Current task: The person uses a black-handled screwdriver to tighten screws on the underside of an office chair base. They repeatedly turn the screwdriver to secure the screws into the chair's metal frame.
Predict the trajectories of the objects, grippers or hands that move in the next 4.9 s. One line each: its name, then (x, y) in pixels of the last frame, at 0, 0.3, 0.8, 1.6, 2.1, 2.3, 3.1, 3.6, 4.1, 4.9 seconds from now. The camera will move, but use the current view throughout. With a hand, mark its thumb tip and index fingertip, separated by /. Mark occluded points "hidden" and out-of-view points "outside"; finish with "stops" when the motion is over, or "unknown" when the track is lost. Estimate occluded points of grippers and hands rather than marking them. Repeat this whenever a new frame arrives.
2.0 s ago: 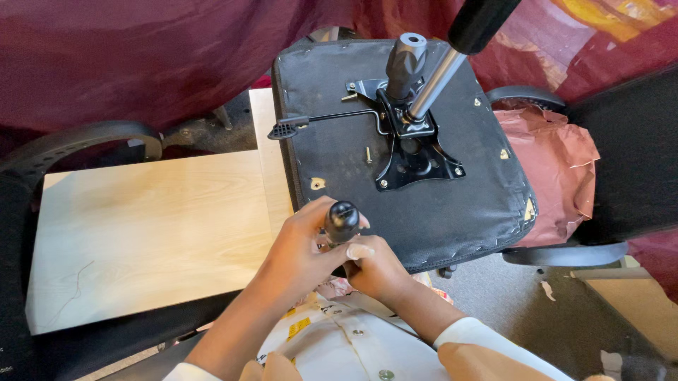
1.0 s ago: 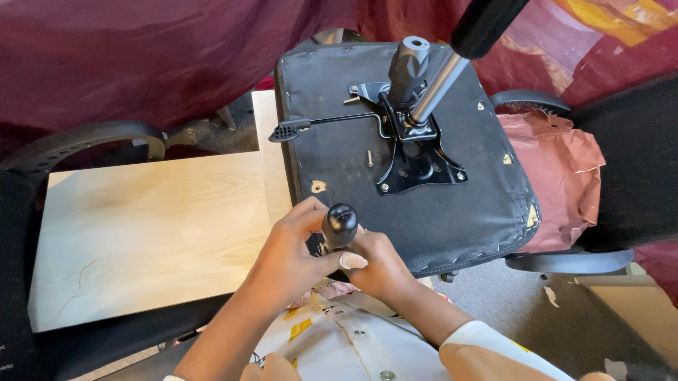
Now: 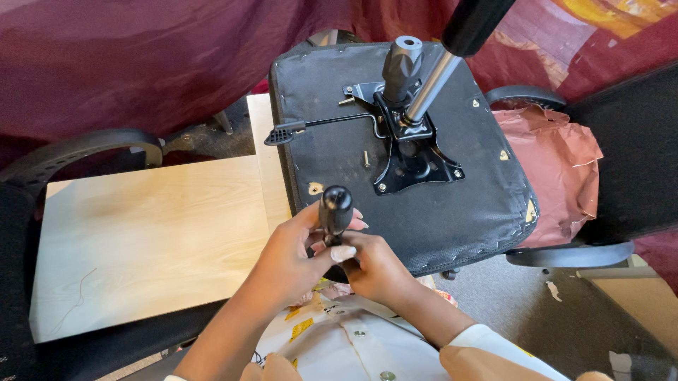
black-handled screwdriver: (335, 218) (326, 227) (319, 236) (340, 228) (335, 224) (345, 217) (318, 217) stops
left hand: (350, 253)/(354, 219) (350, 259)/(348, 225) (347, 260)/(356, 236) (342, 252)/(346, 222) (350, 256)/(347, 225) (344, 250)/(352, 220) (339, 234)/(326, 216) (335, 236)/(327, 209) stops
right hand: (340, 263)/(321, 247) (339, 258)/(328, 240) (343, 266)/(329, 250) (340, 269)/(331, 248) (338, 271)/(333, 250) (339, 260)/(335, 251) (333, 273)/(325, 264) (327, 278)/(332, 257) (326, 273)/(329, 259) (325, 270)/(333, 253)

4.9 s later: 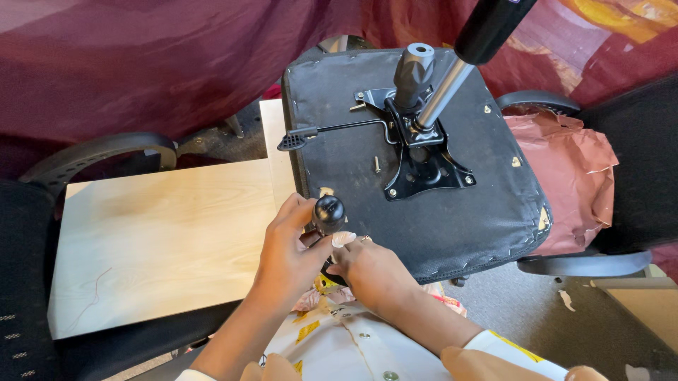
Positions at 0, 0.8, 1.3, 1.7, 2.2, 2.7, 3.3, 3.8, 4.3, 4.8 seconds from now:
right hand: (332, 271)/(339, 254) (331, 277)/(338, 255) (334, 268)/(342, 258) (333, 277)/(339, 257) (335, 271)/(350, 264) (345, 297)/(344, 267) (337, 280)/(325, 262) (331, 279)/(344, 267) (333, 278)/(341, 263) (337, 274)/(342, 267)

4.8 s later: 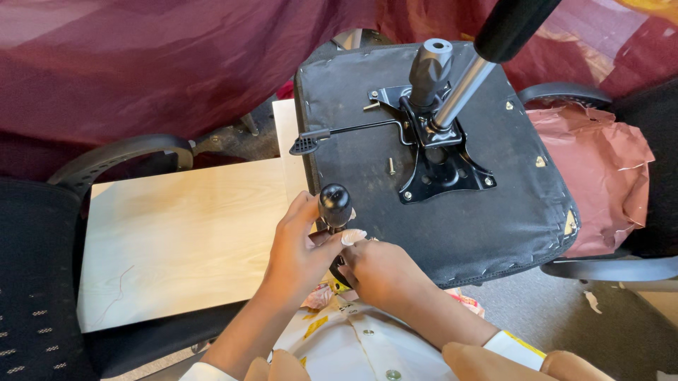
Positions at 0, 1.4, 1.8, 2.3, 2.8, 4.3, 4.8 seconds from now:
right hand: (347, 274)/(352, 266) (349, 281)/(319, 263) (349, 280)/(323, 262) (347, 292)/(326, 266) (353, 293)/(330, 264) (355, 284)/(332, 268) (362, 270)/(328, 254)

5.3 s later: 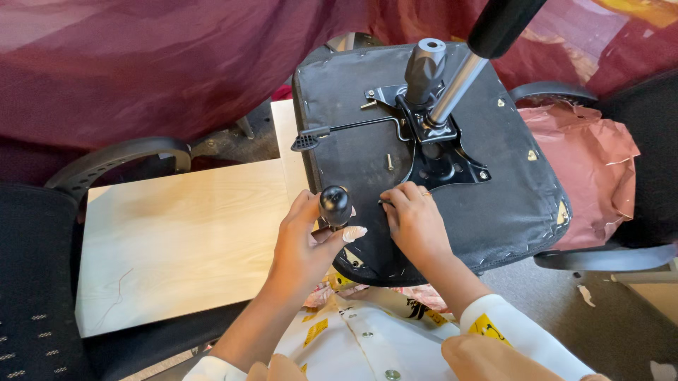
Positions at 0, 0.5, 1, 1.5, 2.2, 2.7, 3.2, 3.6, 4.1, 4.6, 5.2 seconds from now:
black-handled screwdriver: (335, 210) (363, 212) (429, 182) (458, 172) (477, 177) (516, 204) (542, 204) (545, 202) (547, 203) (542, 186) (552, 184)
black office chair seat with base: (430, 162) (431, 173) (495, 153) (468, 152) (412, 164) stops
silver screw: (382, 201) (371, 181) stops
left hand: (361, 235)/(349, 210) (384, 233)/(373, 208) (455, 205)/(442, 184) (485, 195)/(472, 172) (501, 206)/(490, 181) (555, 219)/(552, 193) (582, 223)/(575, 197) (577, 220)/(568, 194) (579, 219)/(569, 194) (570, 209)/(554, 188) (562, 195)/(572, 170)
right hand: (385, 206)/(383, 196) (551, 115)/(664, 59) (579, 95)/outside (531, 143)/(585, 81) (511, 233)/(497, 183) (509, 230)/(499, 209) (521, 228)/(518, 220) (524, 229)/(517, 222) (520, 233)/(515, 223) (525, 223)/(528, 207) (516, 223)/(519, 215)

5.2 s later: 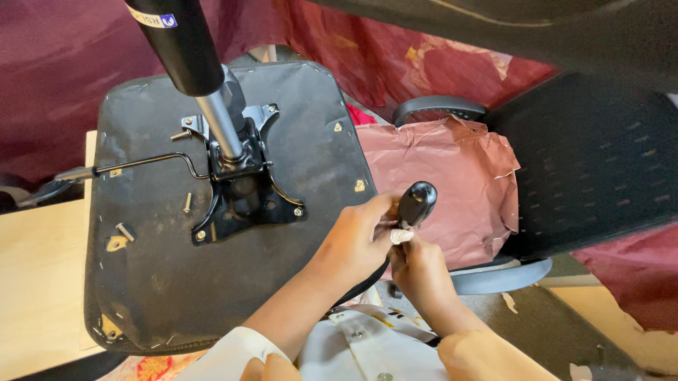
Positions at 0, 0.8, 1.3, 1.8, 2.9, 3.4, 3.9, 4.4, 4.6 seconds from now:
black-handled screwdriver: (412, 211) (422, 216) (422, 220) (420, 219) (420, 206) (414, 213) (412, 207) (414, 212) (408, 212)
left hand: (402, 230)/(413, 201) (418, 238)/(401, 215) (417, 242)/(416, 213) (417, 242)/(414, 213) (417, 240)/(421, 214) (423, 249)/(413, 220) (417, 243)/(405, 220) (414, 241)/(418, 213) (415, 250)/(409, 217)
right hand: (391, 249)/(395, 240) (396, 259)/(391, 250) (395, 264)/(386, 252) (395, 263)/(394, 243) (402, 252)/(399, 250) (396, 249)/(394, 236) (389, 255)/(389, 238) (394, 250)/(390, 241) (394, 250)/(393, 233)

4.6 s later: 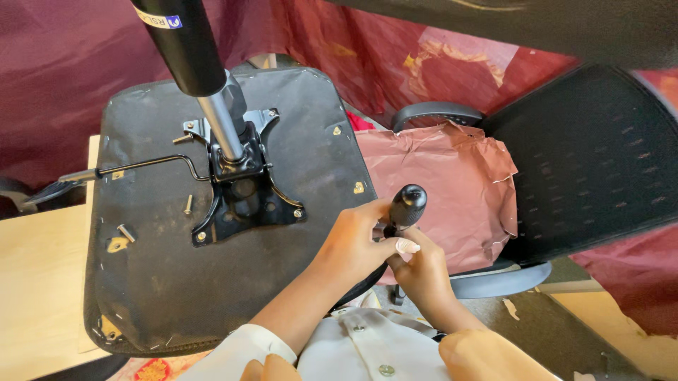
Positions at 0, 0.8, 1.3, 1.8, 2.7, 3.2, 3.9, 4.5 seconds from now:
black-handled screwdriver: (404, 212) (401, 205) (400, 200) (399, 203) (406, 207) (411, 198) (409, 211) (406, 194)
left hand: (410, 248)/(404, 217) (403, 232)/(405, 205) (404, 231)/(395, 203) (409, 234)/(402, 199) (404, 238)/(415, 201) (409, 224)/(408, 194) (411, 240)/(411, 208) (411, 233)/(407, 202)

